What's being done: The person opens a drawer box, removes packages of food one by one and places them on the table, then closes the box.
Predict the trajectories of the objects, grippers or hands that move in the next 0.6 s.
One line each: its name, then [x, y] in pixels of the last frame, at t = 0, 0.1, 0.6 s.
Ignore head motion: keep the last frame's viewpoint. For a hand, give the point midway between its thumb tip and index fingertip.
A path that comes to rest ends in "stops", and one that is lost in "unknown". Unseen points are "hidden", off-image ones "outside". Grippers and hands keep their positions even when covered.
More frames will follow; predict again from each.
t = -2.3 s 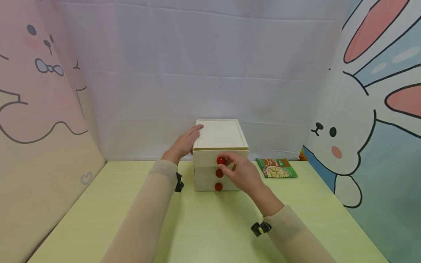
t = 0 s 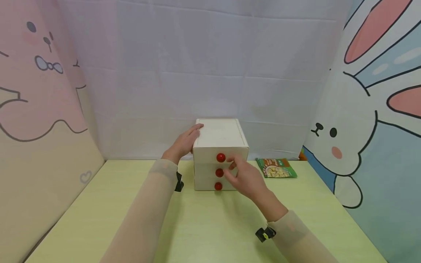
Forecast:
right hand: [225, 166] [224, 169] [217, 175]

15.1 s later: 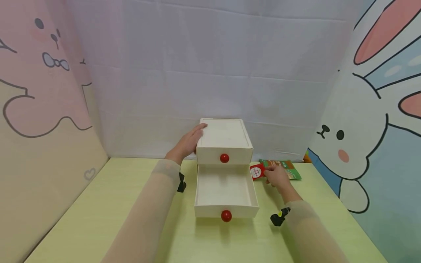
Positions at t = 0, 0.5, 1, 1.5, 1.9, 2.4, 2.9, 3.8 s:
right hand: [264, 171] [263, 175] [263, 177] [261, 175] [256, 173] [250, 178] [237, 205] [225, 220]

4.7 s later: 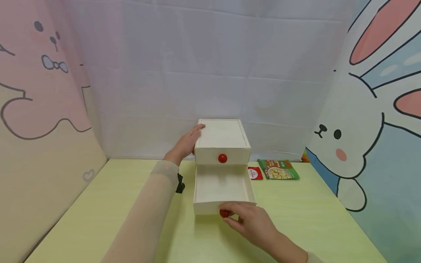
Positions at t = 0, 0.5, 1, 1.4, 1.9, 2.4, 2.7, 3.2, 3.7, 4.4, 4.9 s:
white middle drawer with red knob: [224, 193] [225, 190] [225, 186] [225, 183] [223, 179] [223, 176] [223, 174] stops
right hand: [221, 215] [223, 210] [223, 204] [221, 198] [220, 189] [219, 182] [220, 179] [220, 177] [219, 176] [218, 186] [219, 191]

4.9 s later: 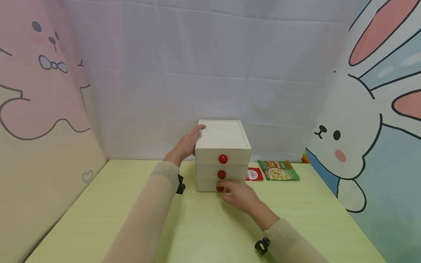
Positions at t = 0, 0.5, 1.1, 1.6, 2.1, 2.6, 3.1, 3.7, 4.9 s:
right hand: [218, 191] [215, 191] [216, 191] [216, 190] [216, 190] [216, 190] [216, 190] [216, 190] [216, 201]

